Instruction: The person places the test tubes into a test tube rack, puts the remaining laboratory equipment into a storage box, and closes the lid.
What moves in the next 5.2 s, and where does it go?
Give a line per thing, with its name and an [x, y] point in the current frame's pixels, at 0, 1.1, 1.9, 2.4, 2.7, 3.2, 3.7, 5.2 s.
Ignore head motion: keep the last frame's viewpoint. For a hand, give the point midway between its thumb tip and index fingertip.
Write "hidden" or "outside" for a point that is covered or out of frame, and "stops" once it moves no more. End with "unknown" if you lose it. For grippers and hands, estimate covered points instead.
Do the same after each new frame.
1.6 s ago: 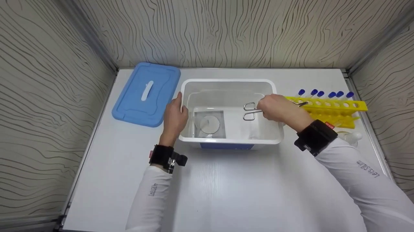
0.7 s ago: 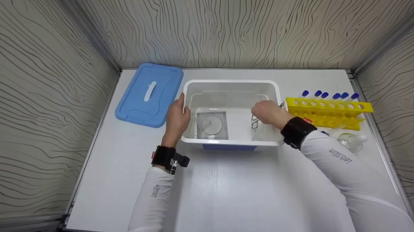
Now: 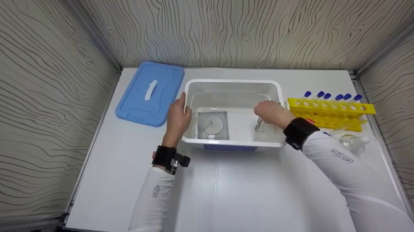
metal crucible tongs: [263, 119] [245, 123] stops
glass measuring cylinder with blue base: [339, 131] [339, 131] [339, 131] [339, 131] [339, 131] [339, 131] [336, 134] [299, 94]
right hand: [268, 123] [261, 124] [282, 103] [333, 114] [341, 123] [348, 124] [348, 127] [308, 94]

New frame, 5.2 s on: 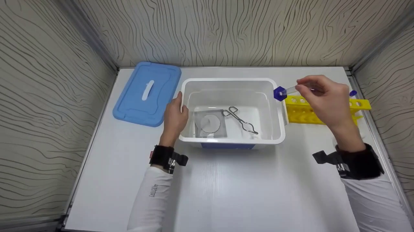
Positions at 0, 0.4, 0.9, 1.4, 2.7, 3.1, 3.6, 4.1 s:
glass measuring cylinder with blue base: [292, 90] [272, 95] [262, 102] [256, 109] [258, 116] stops
right hand: [303, 91] [273, 97] [262, 105] [261, 113] [264, 105] [305, 97] [349, 105] [373, 119]

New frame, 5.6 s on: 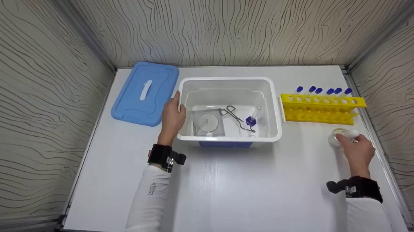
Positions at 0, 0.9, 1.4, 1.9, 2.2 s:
glass alcohol lamp with white cap: [343, 137] [349, 131] [350, 114] [317, 88] [290, 87]
right hand: [348, 140] [353, 134] [356, 115] [323, 92] [294, 92]

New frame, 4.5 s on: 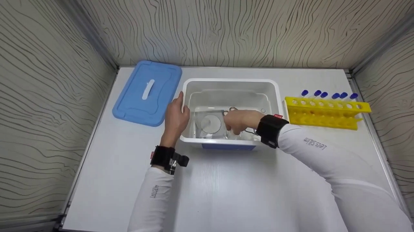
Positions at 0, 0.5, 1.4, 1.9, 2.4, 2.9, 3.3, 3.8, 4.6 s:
left hand: [188, 104] [189, 104] [189, 104] [189, 104] [188, 104] [188, 104] [180, 102] [171, 118] [167, 129]
right hand: [242, 137] [241, 137] [244, 125] [275, 104] [280, 106] stops

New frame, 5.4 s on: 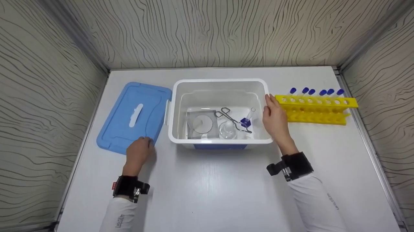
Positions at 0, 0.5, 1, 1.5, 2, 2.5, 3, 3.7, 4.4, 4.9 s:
blue box lid with white handle: [135, 118] [135, 118] [134, 123] [134, 131] [133, 133] [134, 132] [133, 134] [131, 131] [126, 111] [145, 98]
left hand: [157, 147] [156, 129] [156, 135] [156, 143] [145, 134] [142, 134] [141, 136] [137, 130] [130, 111] [149, 101]

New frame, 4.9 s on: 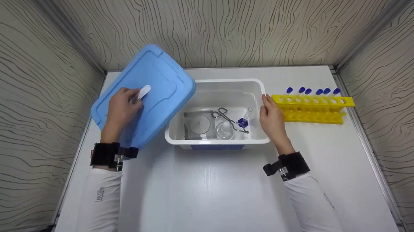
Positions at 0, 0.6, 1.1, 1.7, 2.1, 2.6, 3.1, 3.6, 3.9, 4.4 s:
blue box lid with white handle: [141, 99] [181, 105] [197, 109] [207, 111] [206, 111] [206, 111] [208, 110] [217, 109] stops
left hand: [145, 102] [187, 109] [204, 112] [214, 113] [188, 104] [159, 109] [162, 111] [171, 110] [173, 110] [166, 114]
right hand: [267, 105] [267, 106] [267, 106] [267, 105] [267, 104] [269, 103] [287, 107] [285, 111] stops

